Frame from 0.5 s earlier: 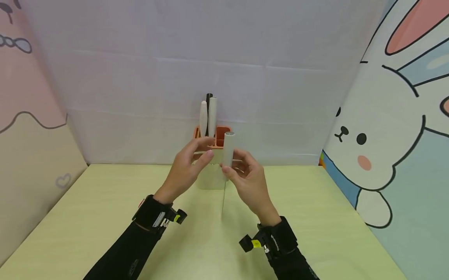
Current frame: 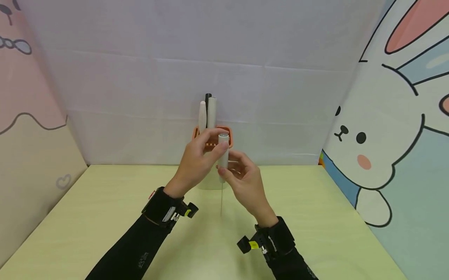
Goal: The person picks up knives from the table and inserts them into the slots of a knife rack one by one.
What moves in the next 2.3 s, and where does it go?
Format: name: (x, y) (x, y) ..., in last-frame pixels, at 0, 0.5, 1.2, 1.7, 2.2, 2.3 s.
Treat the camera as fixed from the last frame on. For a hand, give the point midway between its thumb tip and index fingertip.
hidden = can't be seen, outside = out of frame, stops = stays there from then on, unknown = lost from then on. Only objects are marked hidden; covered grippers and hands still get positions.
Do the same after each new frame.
white-handled knife: (222, 171) (224, 171) (223, 171) (212, 160) (200, 133) (197, 127)
left hand: (225, 139) (228, 143) (228, 143) (217, 131) (204, 103) (201, 97)
right hand: (220, 161) (222, 161) (221, 161) (233, 168) (246, 177) (245, 177)

